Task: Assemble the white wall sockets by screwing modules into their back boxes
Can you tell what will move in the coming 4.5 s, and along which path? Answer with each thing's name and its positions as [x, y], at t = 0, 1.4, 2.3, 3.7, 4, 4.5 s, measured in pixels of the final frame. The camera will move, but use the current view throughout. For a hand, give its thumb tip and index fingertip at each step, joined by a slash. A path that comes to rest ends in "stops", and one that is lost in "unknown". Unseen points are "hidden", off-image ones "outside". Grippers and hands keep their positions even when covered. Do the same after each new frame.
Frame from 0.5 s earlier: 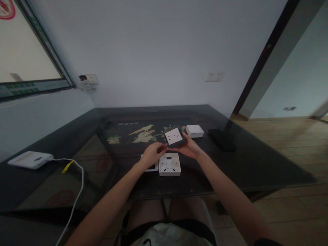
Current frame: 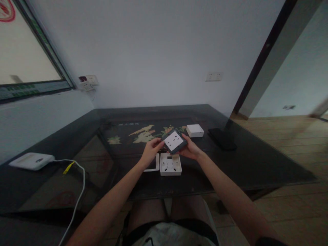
white socket module with dark frame: [174, 141] [169, 153] [169, 144] [170, 160] stops
left hand: [165, 142]/[165, 144] [166, 142]/[166, 146] [162, 142]/[162, 134] [169, 170]/[164, 152] [170, 172]/[165, 153] [167, 172]/[166, 153]
right hand: [180, 134]/[169, 138] [176, 138]/[171, 137] [175, 157]/[174, 133] [176, 171]/[176, 151] [178, 173]/[177, 151] [180, 172]/[178, 152]

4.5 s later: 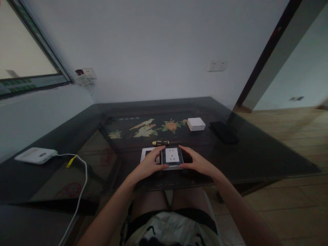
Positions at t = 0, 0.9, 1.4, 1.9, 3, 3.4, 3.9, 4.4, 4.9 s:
small metal screw: hidden hidden hidden hidden [170, 136] [168, 136] [169, 134] [177, 146] [179, 150]
left hand: [167, 166]/[167, 147] [167, 166]/[166, 147] [168, 165]/[166, 147] [167, 165]/[167, 147] [165, 137]/[167, 137] [166, 136]/[168, 139] [168, 138]/[169, 135] [174, 147]/[177, 144] [173, 150]/[177, 142]
right hand: [180, 166]/[178, 145] [180, 165]/[177, 146] [180, 165]/[178, 146] [180, 165]/[177, 146] [171, 136]/[172, 136] [169, 135]/[169, 135] [170, 133]/[171, 134] [180, 149]/[179, 149] [180, 150]/[178, 151]

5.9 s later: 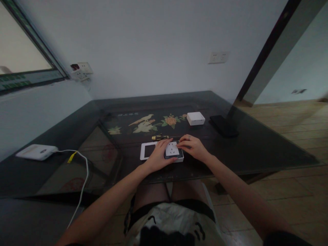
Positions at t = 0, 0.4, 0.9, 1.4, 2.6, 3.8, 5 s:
yellow and black screwdriver: [159, 137] [159, 137] [159, 137] [159, 137] [185, 114] [180, 126] [179, 129]
right hand: [179, 147]/[176, 147] [179, 147]/[177, 148] [179, 147]/[178, 148] [181, 140]/[179, 142] [188, 117]/[193, 102] [180, 134]/[180, 120] [179, 126]/[175, 121]

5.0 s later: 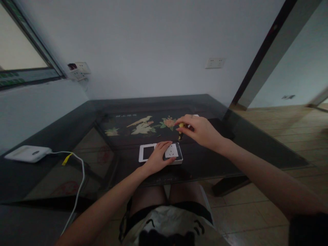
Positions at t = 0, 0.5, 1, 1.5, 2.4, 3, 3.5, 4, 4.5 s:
left hand: [175, 158]/[174, 143] [176, 160]/[176, 145] [176, 159]/[176, 145] [176, 159]/[176, 144] [168, 158]/[170, 144] stops

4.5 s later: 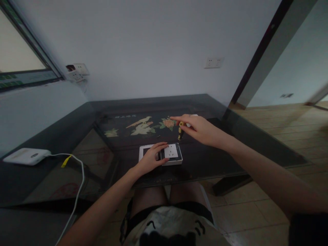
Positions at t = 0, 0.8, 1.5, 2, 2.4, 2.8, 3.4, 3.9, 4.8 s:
right hand: [181, 126]/[170, 119] [172, 128]/[175, 124] [172, 125]/[171, 120] [171, 127]/[173, 122] [175, 124]/[170, 121] [175, 123]/[169, 118] [176, 121]/[168, 116] [175, 124]/[171, 121] [176, 124]/[170, 119]

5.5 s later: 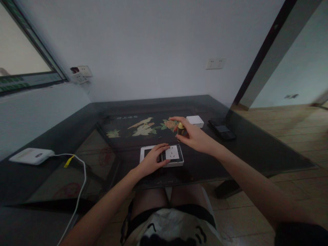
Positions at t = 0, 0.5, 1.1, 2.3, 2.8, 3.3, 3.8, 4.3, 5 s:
yellow and black screwdriver: [181, 130] [173, 127] [159, 127] [161, 132] stops
small metal screw: [159, 137] [159, 137] [159, 137] hidden [163, 136] [166, 150] stops
left hand: [169, 160]/[172, 148] [163, 139]/[165, 132] [156, 123]/[156, 121] [160, 139]/[160, 138] [162, 138]/[164, 137] [165, 150]/[165, 149] [165, 150]/[165, 150] stops
right hand: [177, 136]/[170, 119] [171, 138]/[169, 133] [172, 135]/[170, 133] [172, 136]/[172, 135] [171, 164]/[167, 145] stops

